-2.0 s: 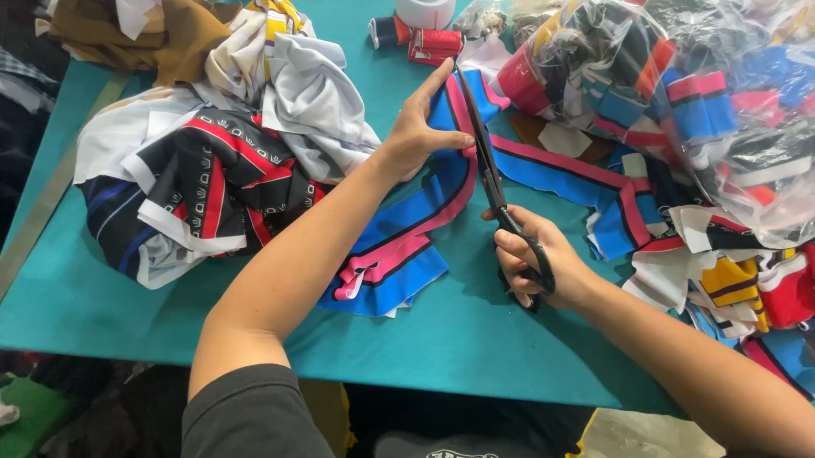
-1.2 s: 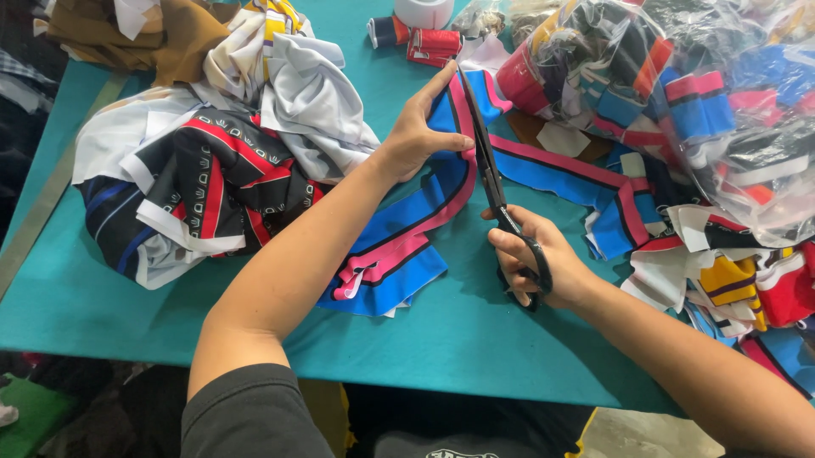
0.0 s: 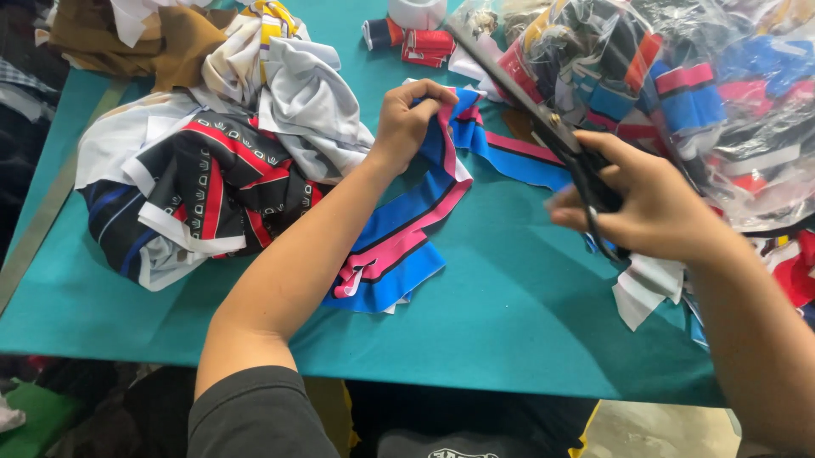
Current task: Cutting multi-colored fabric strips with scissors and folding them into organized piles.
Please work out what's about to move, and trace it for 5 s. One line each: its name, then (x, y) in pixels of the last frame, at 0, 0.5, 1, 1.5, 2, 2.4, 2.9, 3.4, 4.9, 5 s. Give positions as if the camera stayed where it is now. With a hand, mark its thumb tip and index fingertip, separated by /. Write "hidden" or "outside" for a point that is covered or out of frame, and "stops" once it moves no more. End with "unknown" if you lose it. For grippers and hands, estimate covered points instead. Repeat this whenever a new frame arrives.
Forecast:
large black scissors: (555, 132) (518, 123) (570, 143) (558, 236) (515, 259) (677, 296) stops
blue fabric strip with pink and black stripes: (442, 165) (439, 164) (446, 171) (447, 160) (448, 168) (459, 169) (447, 148) stops
white fabric scrap: (644, 288) (644, 288) (644, 288) (644, 288) (644, 288) (644, 288) (644, 288) (640, 313) hidden hidden
left hand: (435, 107)/(456, 105) (450, 108)/(457, 103) (460, 120)/(469, 117) (451, 108)/(458, 99) (463, 120)/(471, 114) (470, 124)/(477, 104) (597, 194)/(620, 187) (657, 307)/(708, 282) (668, 263)/(682, 247) (677, 261)/(704, 249)
right hand: (560, 224)/(563, 139) (520, 191)/(541, 125) (568, 226)/(584, 148) (594, 292)/(587, 241) (576, 314)/(549, 257) (620, 305)/(631, 259) (684, 340)/(723, 312) (686, 322)/(715, 300) (693, 290)/(708, 287) (697, 292)/(712, 287)

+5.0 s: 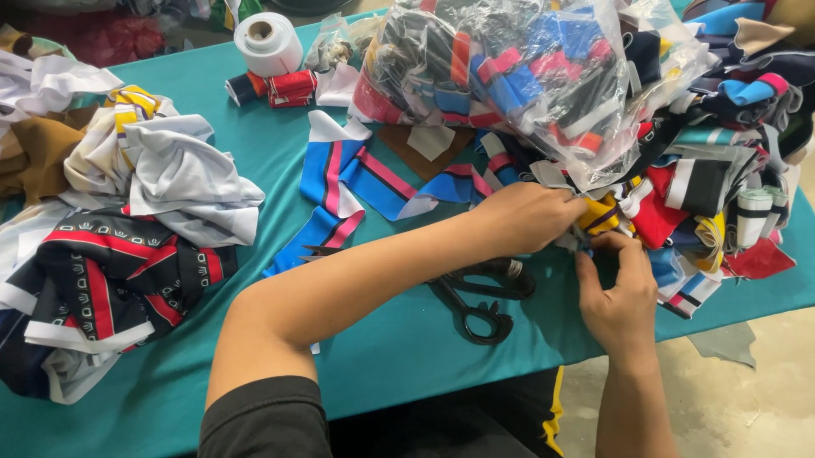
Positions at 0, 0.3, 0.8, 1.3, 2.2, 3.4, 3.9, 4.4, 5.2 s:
large black scissors: (458, 285) (458, 285) (458, 285) (458, 285) (458, 285) (458, 285) (394, 279) (391, 256) (316, 236)
left hand: (562, 225)/(580, 208) (602, 217)/(621, 213) (551, 224)/(592, 200) (421, 236)/(427, 215) (375, 224)/(375, 224) (376, 226)/(373, 219) (370, 220)/(359, 227) (273, 168)/(294, 187) (341, 186)/(376, 219)
right hand: (582, 250)/(594, 242) (605, 255)/(612, 245) (580, 255)/(599, 239) (589, 283)/(596, 244) (418, 217)/(376, 202) (387, 235)/(308, 202) (404, 285)/(401, 249) (424, 269)/(412, 237) (361, 241)/(341, 215)

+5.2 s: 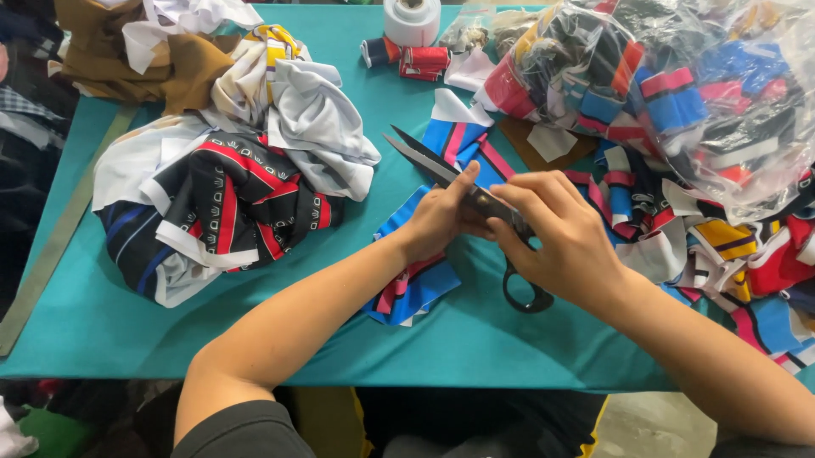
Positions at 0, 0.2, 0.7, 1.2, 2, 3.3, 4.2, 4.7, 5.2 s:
large black scissors: (484, 201) (485, 199) (482, 192) (484, 193) (497, 189) (588, 137) (533, 143) (511, 182) (537, 163)
blue fabric strip with pink and black stripes: (452, 146) (452, 146) (452, 146) (452, 146) (452, 146) (455, 212) (453, 200) stops
left hand: (477, 163)/(492, 204) (474, 159)/(504, 202) (465, 155)/(506, 191) (473, 157)/(507, 186) (487, 169)/(517, 185) (459, 174)/(463, 131) (459, 168)/(469, 148) (454, 152)/(468, 148) (454, 171)/(481, 166)
right hand: (494, 219)/(488, 189) (536, 249)/(529, 212) (541, 259)/(536, 195) (517, 264)/(534, 169) (515, 259)/(527, 204) (573, 207)/(570, 157) (536, 197)/(555, 161) (506, 218)/(519, 182) (531, 200)/(555, 165)

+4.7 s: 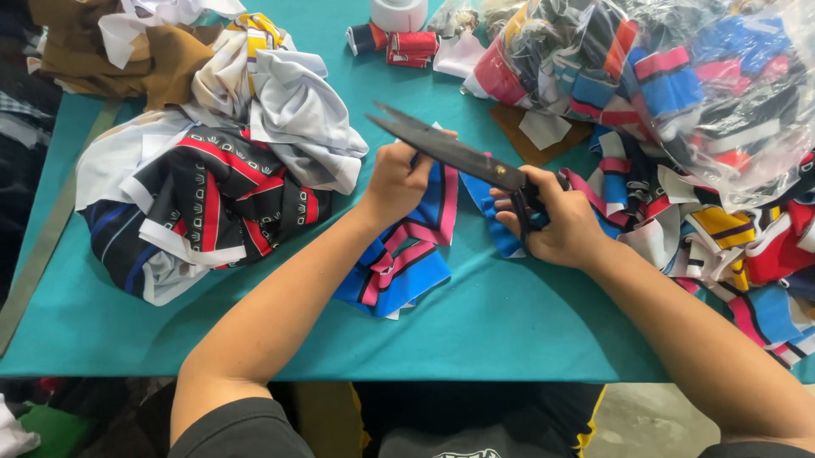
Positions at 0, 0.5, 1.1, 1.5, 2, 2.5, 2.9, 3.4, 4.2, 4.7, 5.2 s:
large black scissors: (499, 172) (527, 152) (500, 168) (537, 131) (538, 145) (519, 138) (533, 142) (503, 181) (508, 189) stops
blue fabric strip with pink and black stripes: (441, 197) (444, 192) (440, 202) (449, 194) (447, 186) (453, 180) (441, 182) (429, 170) (432, 168) (420, 157) (418, 157)
left hand: (440, 142)/(454, 138) (442, 161)/(469, 156) (441, 168)/(456, 168) (460, 148)/(490, 152) (449, 132)/(483, 123) (461, 145)/(487, 130) (456, 135)/(466, 109) (438, 115)/(443, 88) (446, 122)/(447, 93) (425, 114)/(418, 69) (427, 111)/(418, 70)
right hand: (494, 209)/(506, 172) (520, 190)/(543, 154) (497, 203)/(515, 161) (533, 178)/(558, 137) (513, 209)/(541, 152) (507, 201)/(532, 150) (513, 204)/(533, 149) (546, 236)/(491, 193) (602, 227)/(492, 216) (610, 201)/(505, 221) (600, 202)/(503, 226)

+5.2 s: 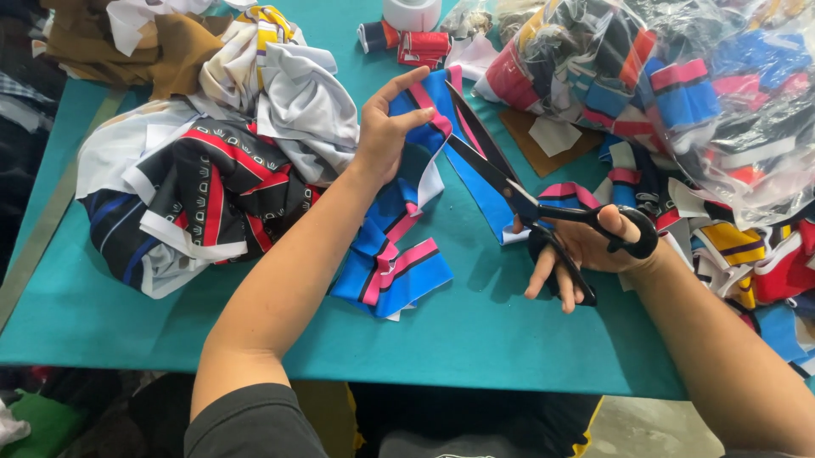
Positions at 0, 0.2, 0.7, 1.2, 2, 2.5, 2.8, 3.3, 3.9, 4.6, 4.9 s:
large black scissors: (518, 197) (514, 194) (500, 196) (503, 193) (499, 201) (497, 195) stops
blue fabric strip with pink and black stripes: (424, 159) (426, 155) (438, 162) (446, 162) (440, 164) (458, 157) (461, 164) stops
left hand: (436, 113)/(428, 71) (442, 118)/(433, 70) (457, 132)/(442, 68) (445, 95)/(438, 92) (435, 92)/(434, 95) (452, 113)/(454, 115) (452, 111)/(465, 118) (449, 108)/(471, 114) (453, 113)/(476, 112) (460, 114)/(484, 112) (459, 106)/(471, 121)
right hand: (610, 213)/(509, 233) (602, 219)/(505, 232) (566, 232)/(489, 227) (565, 240)/(490, 202) (568, 259)/(484, 211) (554, 258)/(484, 219) (552, 262)/(485, 222) (527, 261)/(483, 227) (516, 265)/(481, 228) (507, 265)/(484, 226) (505, 265)/(484, 226)

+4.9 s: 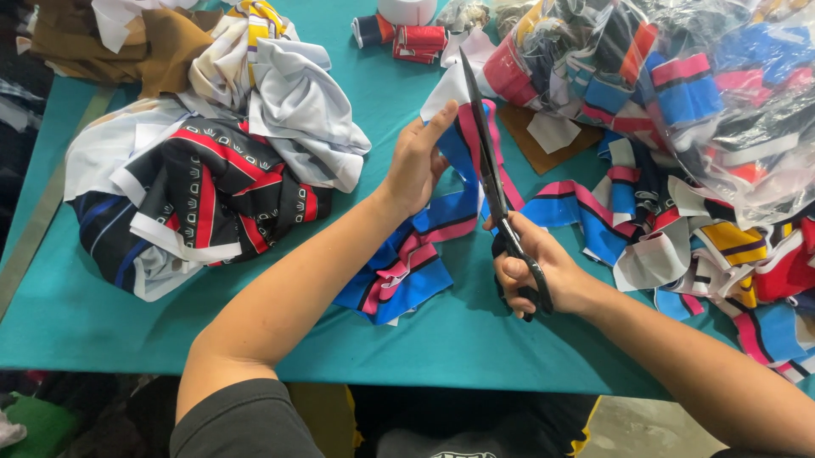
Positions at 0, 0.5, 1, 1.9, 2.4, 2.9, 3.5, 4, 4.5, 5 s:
large black scissors: (494, 193) (493, 193) (494, 191) (491, 193) (491, 193) (490, 194) (490, 193) (491, 193) (509, 174) (528, 158)
blue fabric strip with pink and black stripes: (463, 165) (464, 165) (465, 165) (463, 168) (463, 168) (463, 169) (463, 170) (463, 170) (459, 201) (442, 232)
left hand: (455, 105)/(467, 120) (454, 111)/(463, 119) (463, 118)/(469, 123) (440, 107)/(455, 107) (442, 109)/(464, 113) (441, 108)/(464, 110) (448, 112)/(469, 116) (453, 121)/(471, 122) (477, 147)/(478, 143) (497, 180)/(494, 167)
right hand: (502, 266)/(481, 226) (515, 266)/(481, 228) (514, 263)/(481, 227) (504, 265)/(481, 227) (510, 268)/(481, 228) (498, 267)/(479, 229) (498, 263)/(480, 229) (495, 256)/(478, 229) (502, 235)/(501, 188) (544, 226)/(546, 162)

